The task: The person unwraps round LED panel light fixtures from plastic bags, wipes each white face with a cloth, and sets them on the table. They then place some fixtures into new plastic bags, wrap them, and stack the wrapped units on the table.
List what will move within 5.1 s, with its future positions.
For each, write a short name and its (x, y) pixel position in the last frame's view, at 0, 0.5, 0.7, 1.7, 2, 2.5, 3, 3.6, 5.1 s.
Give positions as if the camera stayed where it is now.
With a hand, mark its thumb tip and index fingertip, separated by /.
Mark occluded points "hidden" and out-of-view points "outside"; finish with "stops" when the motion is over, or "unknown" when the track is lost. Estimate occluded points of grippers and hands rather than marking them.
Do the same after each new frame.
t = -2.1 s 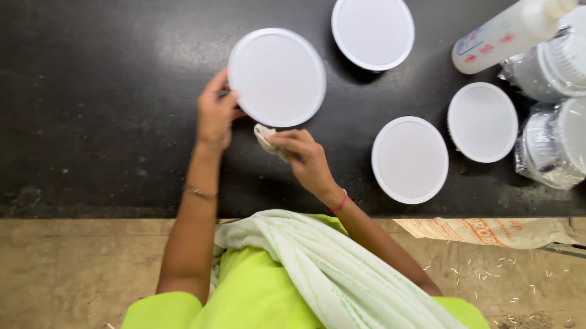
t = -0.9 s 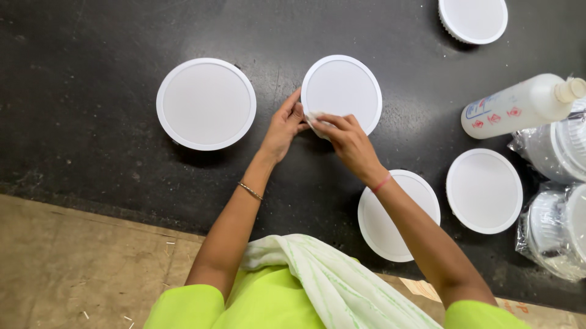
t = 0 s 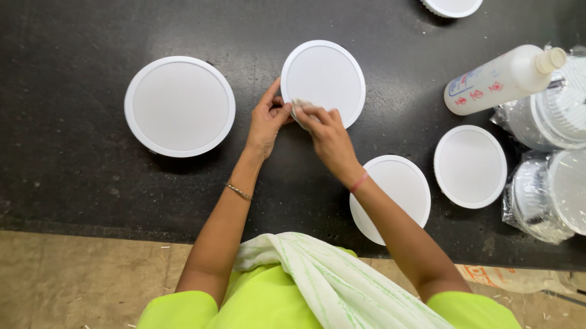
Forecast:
round white LED panel light: (323, 85) (324, 87) (325, 86) (418, 107) stops
round white LED panel light: (452, 5) hidden hidden outside outside (309, 90) (294, 123) (287, 122) (323, 101)
small white wiping cloth: (300, 111) (357, 98) (314, 143) (425, 216) (431, 214) (363, 180) (268, 128) (259, 92) (296, 196)
left hand: (292, 105)/(283, 78) (291, 104)/(279, 76) (290, 102)/(280, 74) outside outside (258, 91)/(255, 81) (266, 142)/(255, 116) (262, 136)/(263, 115) (170, 83)/(153, 63)
right hand: (319, 125)/(302, 109) (356, 111)/(348, 97) (325, 147)/(316, 134) (436, 223)/(432, 207) (441, 222)/(439, 206) (379, 189)/(370, 173) (290, 143)/(269, 129) (284, 115)/(262, 100) (308, 205)/(296, 189)

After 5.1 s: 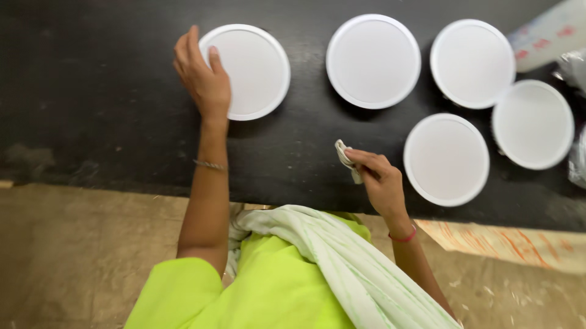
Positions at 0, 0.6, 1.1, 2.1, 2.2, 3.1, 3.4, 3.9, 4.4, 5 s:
round white LED panel light: (242, 72) (299, 123) (357, 148) (341, 136) (341, 136) (341, 136) (341, 136) hidden hidden hidden
small white wiping cloth: (347, 159) (354, 146) (367, 137) (526, 194) (538, 197) (558, 82) stops
white sack with orange print: (508, 245) (508, 245) (508, 245) (508, 245) (508, 245) (508, 245) (508, 245) (508, 245) (524, 259) (525, 284)
left hand: (223, 55)/(209, 36) (263, 113)/(256, 94) (328, 155)/(315, 132) (363, 137)/(350, 114) (402, 153)/(388, 129) (494, 145)/(489, 131) (577, 172)/(577, 162) outside (572, 276)/(572, 277) outside
right hand: (360, 168)/(348, 151) (366, 155)/(357, 139) (375, 148)/(370, 131) (528, 202)/(536, 196) (542, 203)/(549, 197) outside outside (582, 233)/outside (548, 281)/(542, 268) (548, 294)/(541, 296)

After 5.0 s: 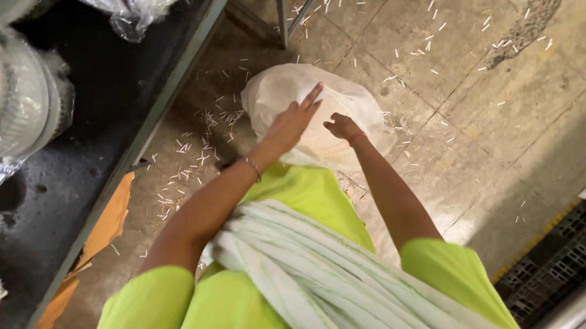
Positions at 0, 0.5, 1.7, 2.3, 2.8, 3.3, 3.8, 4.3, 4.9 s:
white sack with orange print: (316, 114) (358, 123) (277, 74) (270, 65) stops
clear plastic bag: hidden hidden (306, 22) (229, 61) (176, 71) (152, 16) outside (91, 96) (81, 172)
clear plastic bag: hidden hidden (329, 15) (274, 39) (221, 52) outside outside outside outside
left hand: (299, 118)/(323, 93) (298, 172)/(323, 137) (264, 91)/(220, 57) (251, 101)/(255, 71) (177, 95)/(168, 53) (150, 33)/(135, 7) outside (42, 72)/(45, 65) (62, 161)/(58, 158)
right hand: (314, 118)/(325, 116) (335, 95)/(349, 95) (352, 10)/(345, 8) (300, 80)/(289, 43) (261, 119)/(234, 78) outside outside outside outside

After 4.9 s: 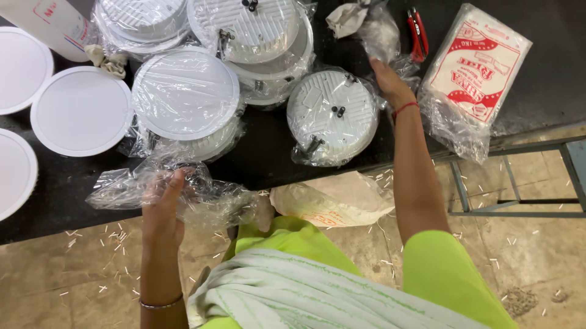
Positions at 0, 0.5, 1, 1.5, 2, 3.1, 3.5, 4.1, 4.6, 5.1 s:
clear plastic bag: (179, 187) (148, 191) (107, 210) outside outside outside outside outside outside outside
left hand: (178, 174)/(175, 168) (150, 172)/(151, 171) (73, 204)/(109, 187) outside outside outside outside outside outside outside
right hand: (369, 55)/(364, 64) (367, 61)/(383, 52) (351, 44)/(347, 35) outside outside outside outside outside outside outside

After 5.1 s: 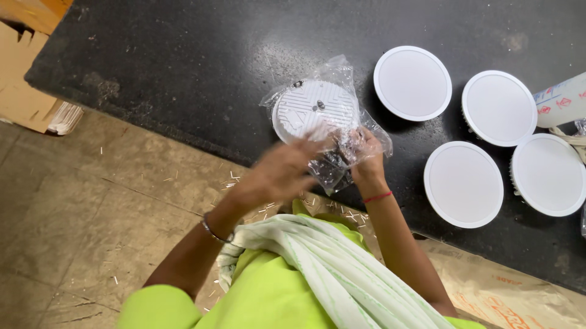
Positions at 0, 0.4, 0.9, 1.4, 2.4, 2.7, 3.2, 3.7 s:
round white LED panel light: (316, 113) (318, 106) (362, 168) (371, 177) (384, 178) (383, 176) (377, 177) (380, 181)
clear plastic bag: (325, 119) (327, 111) (368, 159) (377, 167) (409, 170) (387, 170) (379, 171) (379, 177)
left hand: (307, 179)/(335, 136) (324, 132)/(335, 114) (362, 142)/(361, 125) (379, 143)/(367, 132) (456, 194)/(460, 138) (421, 137)/(432, 128) (385, 144)/(401, 148) (389, 153)/(391, 137)
right hand: (353, 132)/(349, 124) (357, 131)/(353, 121) (411, 136)/(395, 128) (391, 141)/(385, 126) (415, 152)/(402, 139) (410, 142)/(400, 140) (407, 135)/(405, 135) (399, 163)/(401, 143)

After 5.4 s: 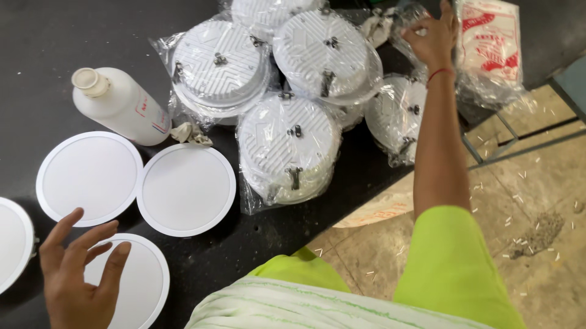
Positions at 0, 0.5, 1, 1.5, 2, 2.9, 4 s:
clear plastic bag: (414, 27) (422, 11) (59, 195) outside outside outside outside
left hand: (123, 245)/(111, 232) (151, 229)/(135, 212) (92, 226)/(83, 221) outside outside outside outside
right hand: (404, 17)/(413, 9) outside (83, 202)/(43, 145) outside outside outside (55, 286)/(37, 277)

